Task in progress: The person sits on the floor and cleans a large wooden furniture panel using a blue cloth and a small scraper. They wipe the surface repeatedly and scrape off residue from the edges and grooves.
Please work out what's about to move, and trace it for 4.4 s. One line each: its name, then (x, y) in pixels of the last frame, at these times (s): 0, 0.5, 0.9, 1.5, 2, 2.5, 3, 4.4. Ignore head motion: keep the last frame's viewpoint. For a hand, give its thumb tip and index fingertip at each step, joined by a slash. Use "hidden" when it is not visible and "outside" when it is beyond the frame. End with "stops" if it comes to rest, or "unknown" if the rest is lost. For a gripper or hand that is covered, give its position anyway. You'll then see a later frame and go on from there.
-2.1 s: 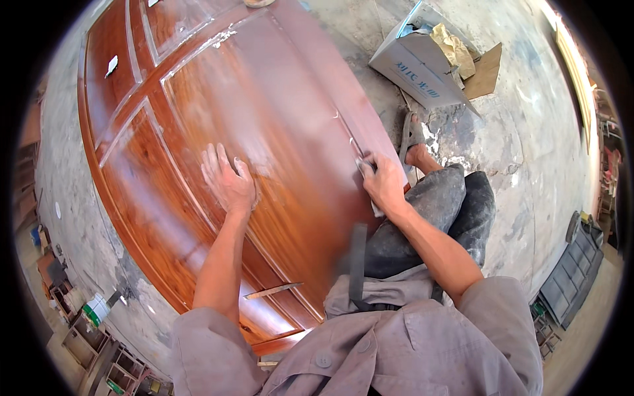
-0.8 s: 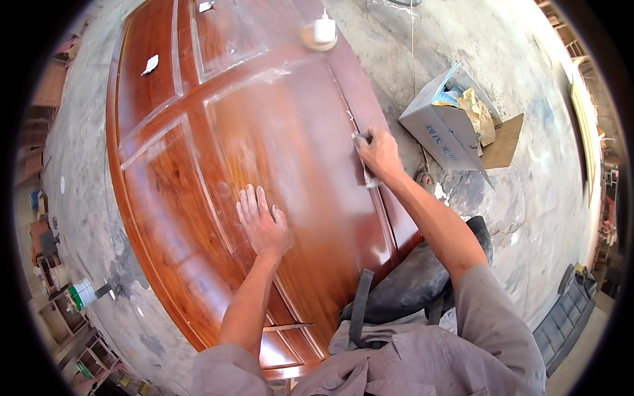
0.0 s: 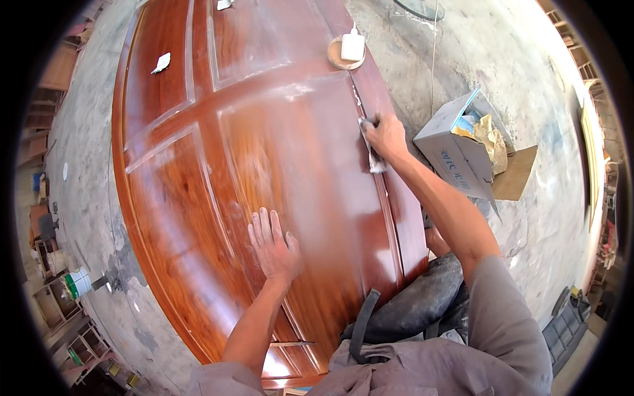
small folded grey-white sandpaper: (372, 153) (363, 104) (373, 137) (399, 271) (401, 279) (401, 280) (392, 237) (389, 202)
right hand: (367, 119)/(373, 122) (359, 85)/(359, 84) (370, 111)/(374, 114) (398, 256)/(401, 257) (403, 270)/(407, 271) (401, 257)/(405, 257) (391, 208)/(397, 208) (389, 182)/(396, 184)

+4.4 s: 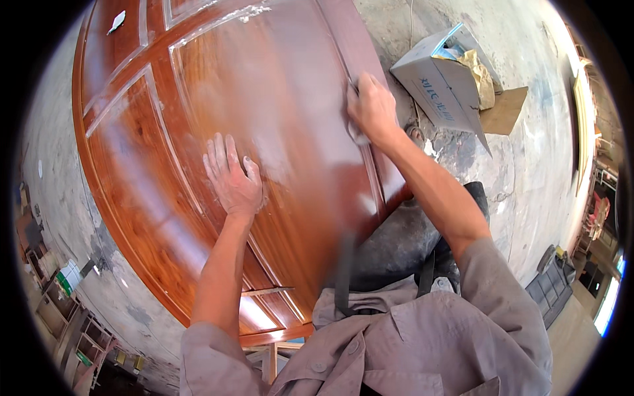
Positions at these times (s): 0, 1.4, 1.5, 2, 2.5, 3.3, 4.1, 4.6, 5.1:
small folded grey-white sandpaper: (355, 121) (358, 150) (362, 193) (306, 249) (256, 260) (236, 220) (212, 178) (198, 150) (183, 110)
left hand: (243, 161)/(227, 136) (245, 168)/(229, 144) (267, 164)/(250, 144) (304, 234)/(292, 218) (259, 263)/(253, 259) (242, 228)/(239, 225) (217, 182)/(215, 186) (203, 147)/(203, 153) (190, 107)/(188, 114)
right hand: (354, 99)/(362, 101) (356, 152)/(358, 150) (361, 163)/(365, 163) (320, 245)/(305, 229) (352, 129)/(354, 103) (354, 130)/(353, 104) (353, 136)/(352, 107) (337, 116)/(330, 84) (337, 116)/(331, 83)

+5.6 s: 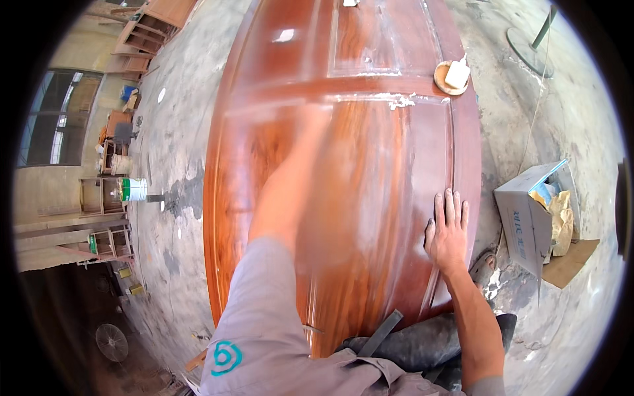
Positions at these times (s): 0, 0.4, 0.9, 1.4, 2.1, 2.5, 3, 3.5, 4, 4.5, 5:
small folded grey-white sandpaper: (325, 108) (324, 116) (317, 260) (307, 292) (312, 259) (319, 229) (321, 216) (322, 174) (319, 132) (320, 214) (284, 285)
left hand: (325, 114)/(320, 116) (330, 114)/(325, 116) (322, 260)/(319, 263) (313, 296)/(311, 296) (311, 266)/(310, 269) (318, 234)/(315, 238) (320, 192)/(318, 194) (324, 140)/(320, 143) (321, 102)/(319, 103) (315, 196)/(313, 199) (290, 291)/(289, 289)
right hand: (434, 226)/(442, 197) (436, 223)/(443, 194) (440, 217)/(444, 191) (439, 215)/(441, 190) (437, 214)/(439, 189) (440, 215)/(442, 189) (439, 222)/(443, 194) (438, 226)/(443, 196) (434, 226)/(438, 196) (438, 218)/(439, 191) (442, 215)/(442, 189)

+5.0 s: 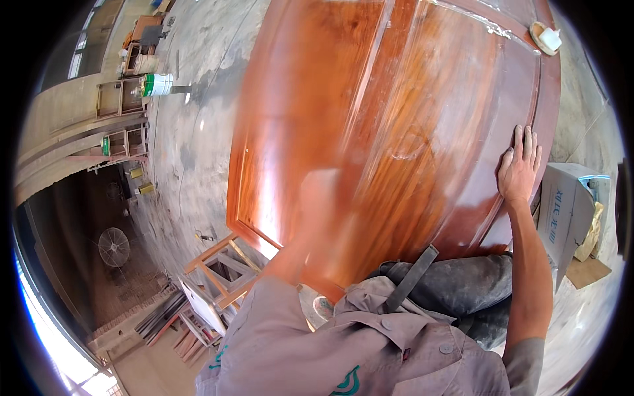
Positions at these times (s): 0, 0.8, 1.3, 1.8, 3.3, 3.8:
small folded grey-white sandpaper: (330, 174) (358, 94) (377, 62) (380, 5) (327, 181) (331, 160)
left hand: (335, 182)/(335, 180) (353, 101)/(354, 102) (380, 58)/(378, 61) (376, 2)/(375, 0) (336, 187)/(334, 183) (338, 168)/(336, 164)

